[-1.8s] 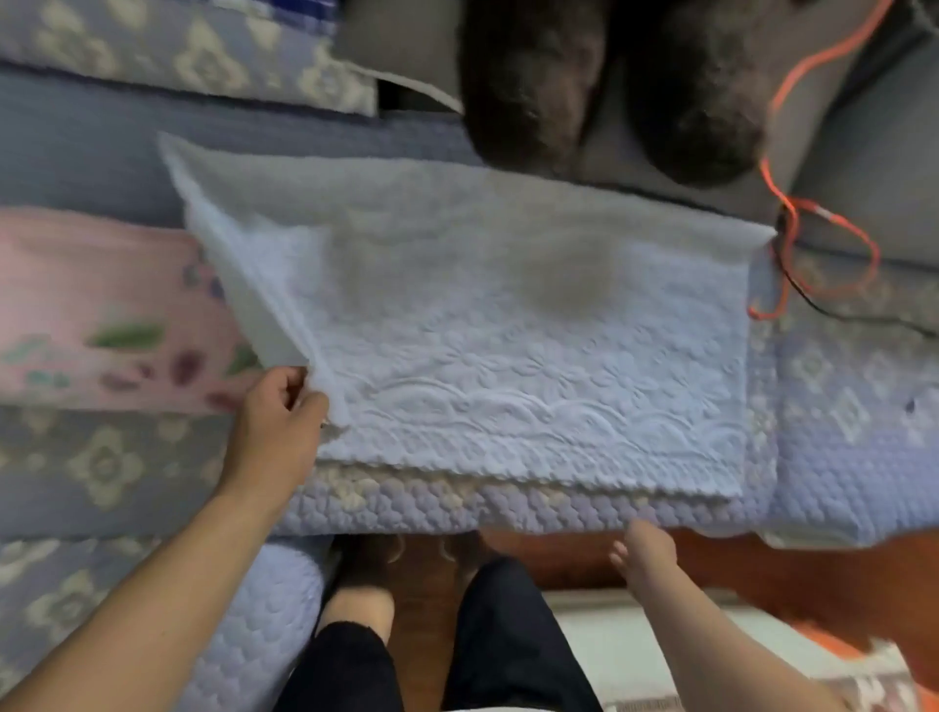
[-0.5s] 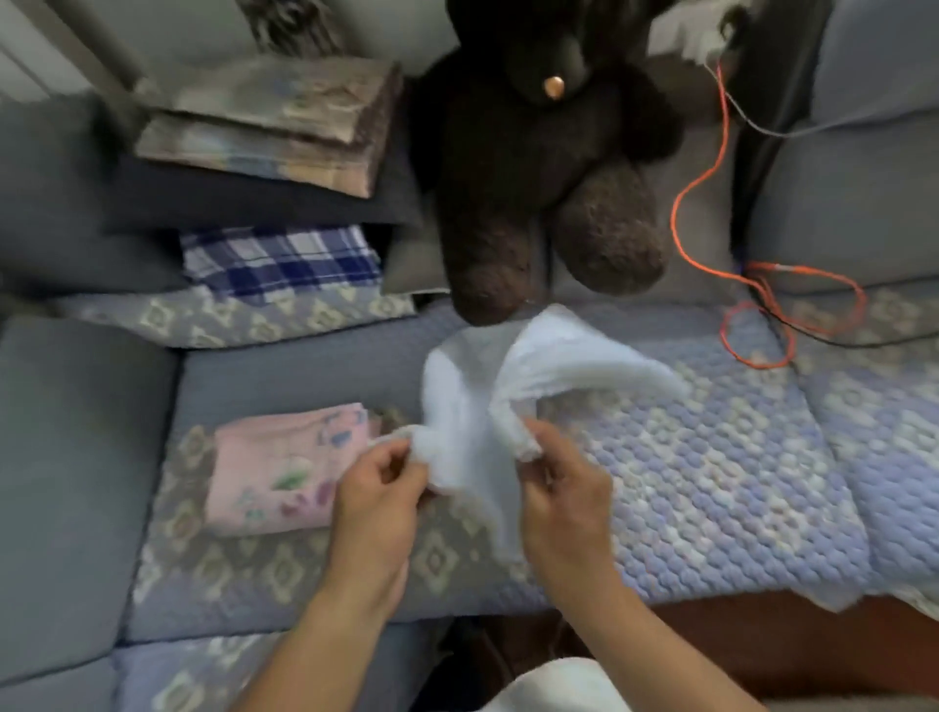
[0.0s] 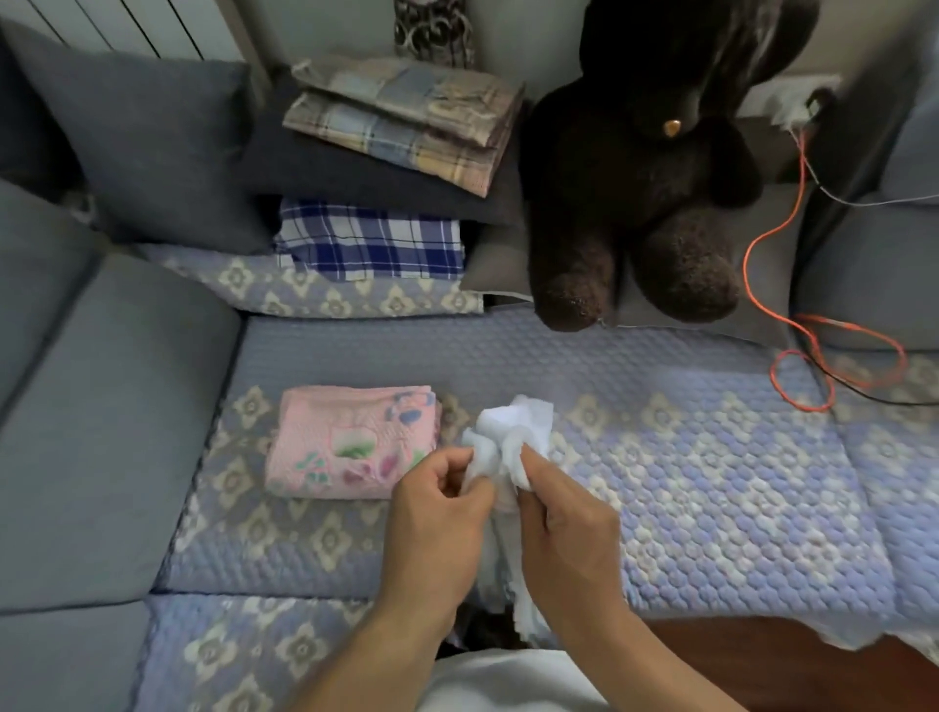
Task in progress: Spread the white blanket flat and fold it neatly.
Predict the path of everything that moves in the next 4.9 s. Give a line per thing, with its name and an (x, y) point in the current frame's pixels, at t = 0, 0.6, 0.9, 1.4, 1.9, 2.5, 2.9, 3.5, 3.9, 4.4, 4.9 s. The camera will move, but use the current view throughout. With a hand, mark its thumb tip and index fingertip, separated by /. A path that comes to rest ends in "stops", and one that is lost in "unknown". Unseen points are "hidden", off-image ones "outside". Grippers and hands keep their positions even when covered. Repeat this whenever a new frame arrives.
white embossed floral blanket: (506, 448) (490, 444) (509, 508) (581, 447) (599, 371) (628, 442) (667, 350) (606, 504) (598, 492) (590, 494) (573, 482)
left hand: (493, 477)/(498, 456) (495, 440)/(466, 448) (485, 395)/(469, 371) (548, 276)/(543, 260) (533, 160)/(553, 151) (370, 327)/(382, 309) (424, 281)/(441, 261) (516, 643)/(522, 641) (500, 648)/(505, 658) (505, 509)/(480, 490) (509, 534)/(479, 513)
right hand: (531, 475)/(516, 466) (480, 496)/(457, 476) (530, 444)/(496, 395) (582, 553)/(591, 508) (645, 496)/(612, 488) outside outside/(931, 315) (786, 616)/(777, 612) (650, 527)/(640, 518) (522, 464)/(503, 454) (483, 430)/(470, 418)

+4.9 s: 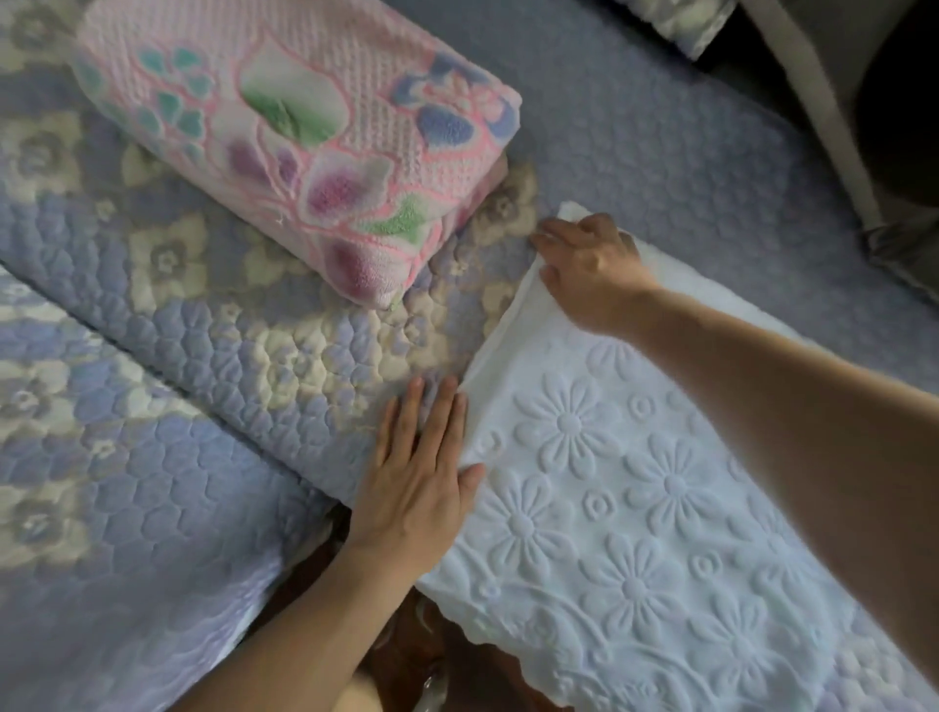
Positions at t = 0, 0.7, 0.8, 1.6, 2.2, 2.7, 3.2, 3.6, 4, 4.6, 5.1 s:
white embossed floral blanket: (646, 462) (637, 459) (634, 461) (633, 462) (638, 461) (632, 461) (623, 454) (623, 455) (619, 455) (640, 482) (640, 469)
left hand: (476, 461)/(449, 396) (473, 427)/(473, 399) (477, 420)/(463, 399) (453, 470)/(421, 404) (441, 458)/(419, 406) (528, 455)/(529, 399) (475, 390)/(463, 386) (465, 388)/(467, 394) (444, 404)/(455, 389) (421, 492)/(373, 479) (412, 556)/(397, 557)
right hand: (548, 270)/(538, 235) (544, 320)/(525, 328) (544, 317)/(525, 321) (546, 292)/(531, 278) (540, 266)/(541, 274) (559, 266)/(549, 264) (547, 296)/(527, 296) (518, 316)/(523, 306) (525, 305)/(524, 285) (605, 338)/(628, 303) outside

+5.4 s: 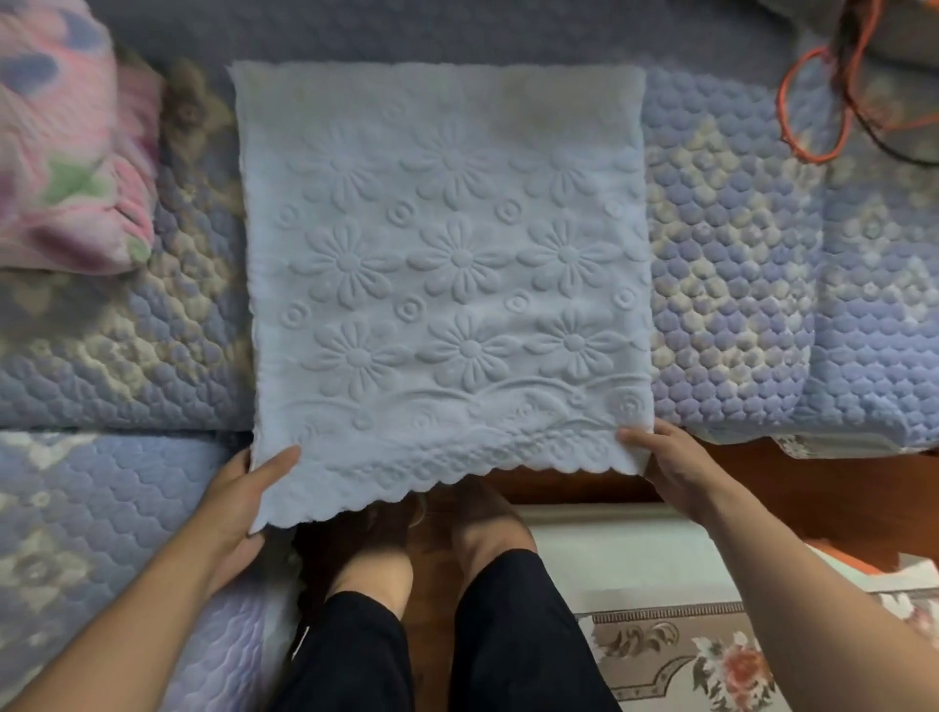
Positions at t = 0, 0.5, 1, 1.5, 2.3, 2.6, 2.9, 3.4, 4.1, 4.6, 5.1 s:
white embossed floral blanket: (448, 286) (438, 290) (428, 285) (452, 296) (452, 262) (449, 265) (456, 261) (441, 262) (456, 248) (479, 240) (461, 223)
left hand: (297, 450)/(303, 434) (281, 450)/(308, 446) (266, 444)/(288, 452) (245, 350)/(246, 336) (277, 156)/(242, 171) (300, 178)/(255, 182) (488, 144)/(464, 26) (302, 106)/(274, 114) (386, 138)/(349, 88) (325, 131)/(281, 91) (425, 55)/outside
right hand: (618, 434)/(609, 420) (605, 506)/(604, 440) (609, 452)/(634, 430) (703, 373)/(707, 346) (618, 153)/(634, 157) (612, 159)/(630, 152) (615, 144)/(611, 136) (631, 130)/(626, 129) (583, 118)/(613, 87) (422, 106)/(444, 81) (544, 14)/(506, 48)

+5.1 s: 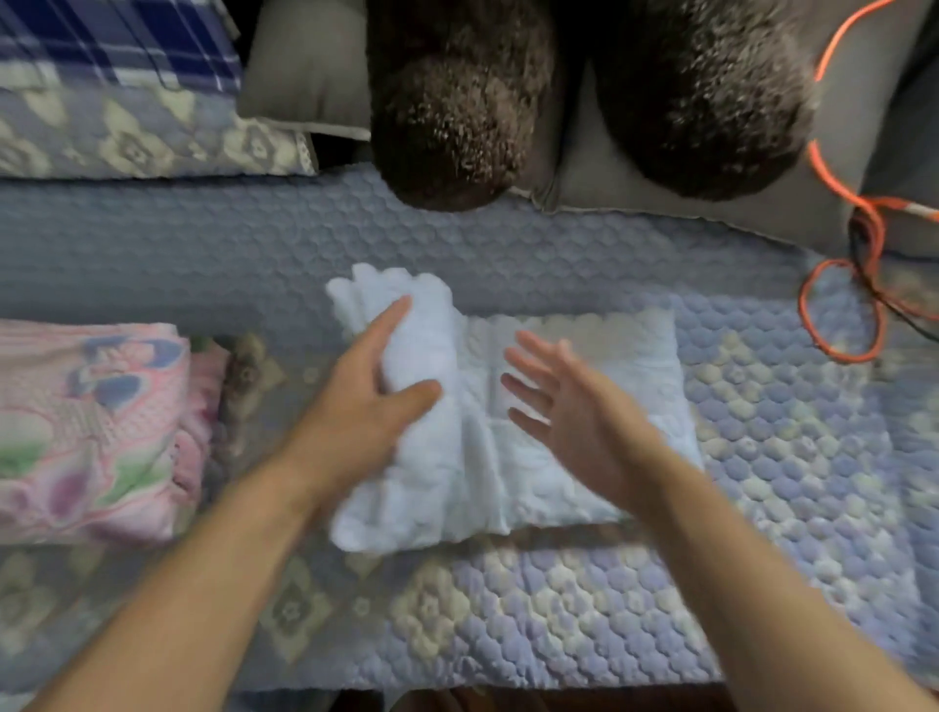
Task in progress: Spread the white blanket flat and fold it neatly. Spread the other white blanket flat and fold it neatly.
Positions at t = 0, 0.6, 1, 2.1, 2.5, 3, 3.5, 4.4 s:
white embossed floral blanket: (491, 418) (594, 419) (581, 416) (50, 388) (75, 391) (52, 392) stops
left hand: (443, 384)/(414, 294) (605, 422)/(584, 372) (589, 414)/(565, 358) outside outside outside outside unknown
right hand: (550, 346)/(520, 338) (684, 362)/(708, 306) (639, 391)/(663, 346) outside (32, 433)/(71, 418) outside outside unknown

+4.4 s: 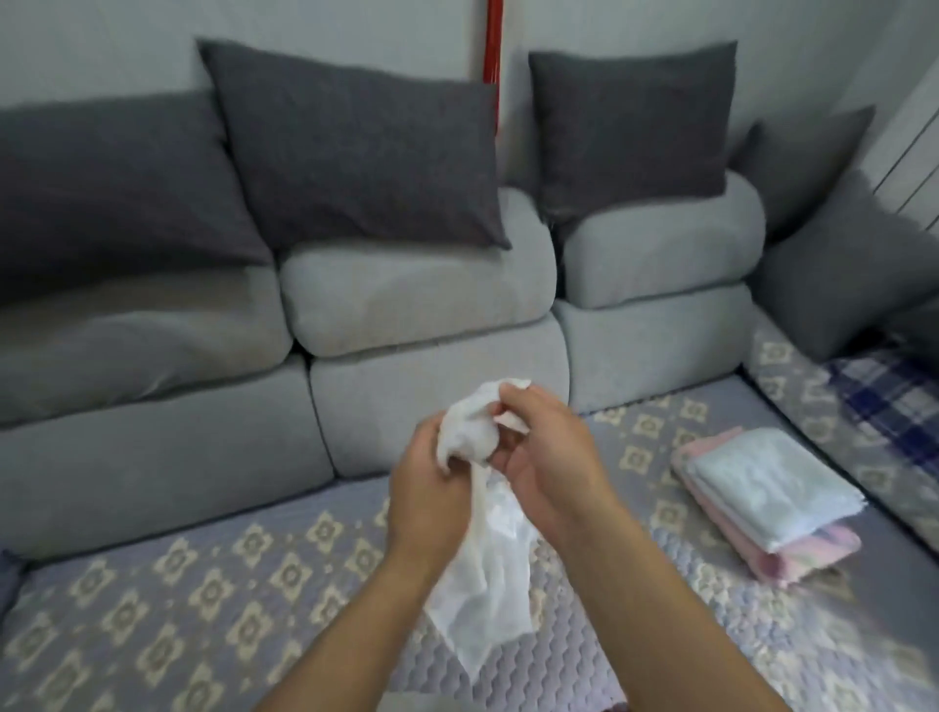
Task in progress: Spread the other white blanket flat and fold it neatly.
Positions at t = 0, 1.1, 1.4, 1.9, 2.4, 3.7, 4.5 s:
thin white lace blanket: (487, 543) (544, 255) (487, 276) (461, 421) (473, 482) (511, 450) (494, 487)
right hand: (495, 392)/(492, 397) outside outside/(838, 8) (693, 256)/(679, 269) (641, 390)/(652, 395) (658, 318)/(638, 347) (534, 403)/(566, 429)

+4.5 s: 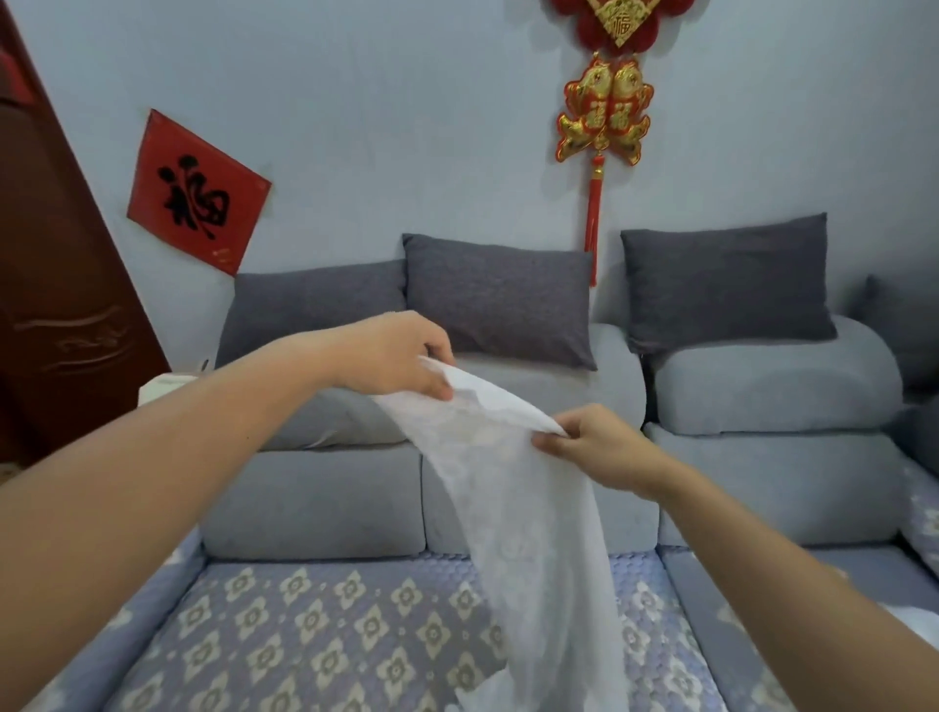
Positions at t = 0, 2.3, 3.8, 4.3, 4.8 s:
thin white lace blanket: (536, 543) (372, 663) hidden outside outside
left hand: (451, 392)/(451, 380) (222, 504)/(231, 498) unknown
right hand: (530, 435)/(557, 463) (578, 543)/(583, 533) unknown

